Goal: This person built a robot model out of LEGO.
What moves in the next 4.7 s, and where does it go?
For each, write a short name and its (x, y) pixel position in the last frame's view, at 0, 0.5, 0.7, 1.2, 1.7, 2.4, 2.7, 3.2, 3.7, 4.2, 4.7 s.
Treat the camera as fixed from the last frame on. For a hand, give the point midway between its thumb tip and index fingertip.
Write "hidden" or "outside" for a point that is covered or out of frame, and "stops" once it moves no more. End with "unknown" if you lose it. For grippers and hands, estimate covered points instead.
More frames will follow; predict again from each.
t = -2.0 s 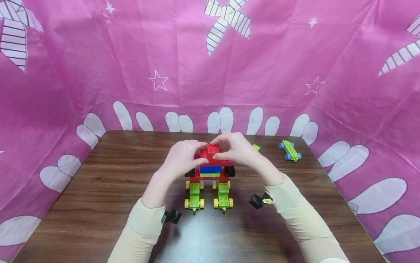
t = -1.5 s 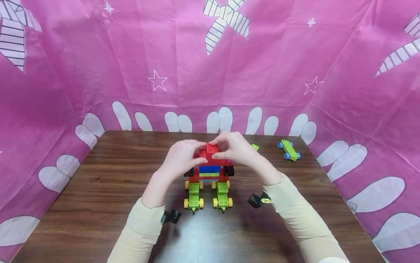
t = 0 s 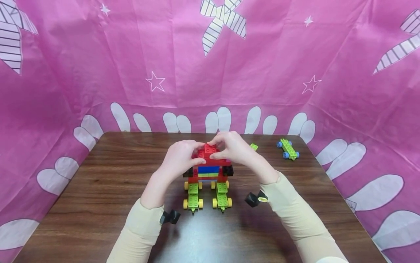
right hand: (212, 153) (212, 153) (212, 153) (212, 154) (212, 154) (212, 154) (214, 150) (246, 118) (257, 125) (258, 137) (259, 144)

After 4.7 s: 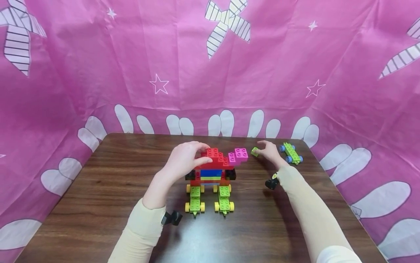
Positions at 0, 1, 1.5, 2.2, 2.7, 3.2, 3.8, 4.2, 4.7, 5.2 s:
lime green square brick: (255, 152) (256, 150) (253, 142) (242, 128) (224, 133) (214, 144) (212, 148) stops
right hand: (262, 147) (261, 150) (258, 142) (245, 128) (228, 134) (217, 144) (214, 149) stops

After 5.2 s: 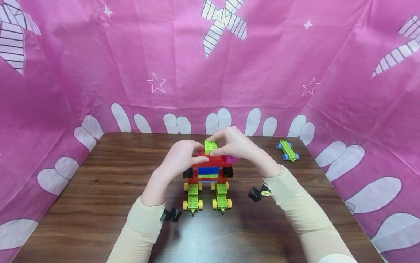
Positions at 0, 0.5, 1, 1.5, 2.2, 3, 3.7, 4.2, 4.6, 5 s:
right hand: (211, 149) (212, 149) (212, 149) (212, 149) (214, 145) (261, 121) (286, 132) (296, 142) (295, 148) (293, 150)

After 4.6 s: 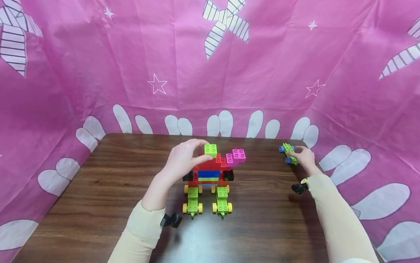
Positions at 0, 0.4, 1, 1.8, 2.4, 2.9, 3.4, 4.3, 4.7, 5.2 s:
green car base with blue wheels: (289, 153) (289, 153) (290, 152) (274, 140) (246, 130) (225, 134) (212, 143) (210, 148) stops
left hand: (214, 152) (214, 153) (214, 152) (214, 154) (214, 151) (210, 143) (203, 137) (203, 141) stops
right hand: (298, 151) (296, 153) (298, 153) (281, 139) (253, 127) (231, 130) (218, 140) (212, 146) stops

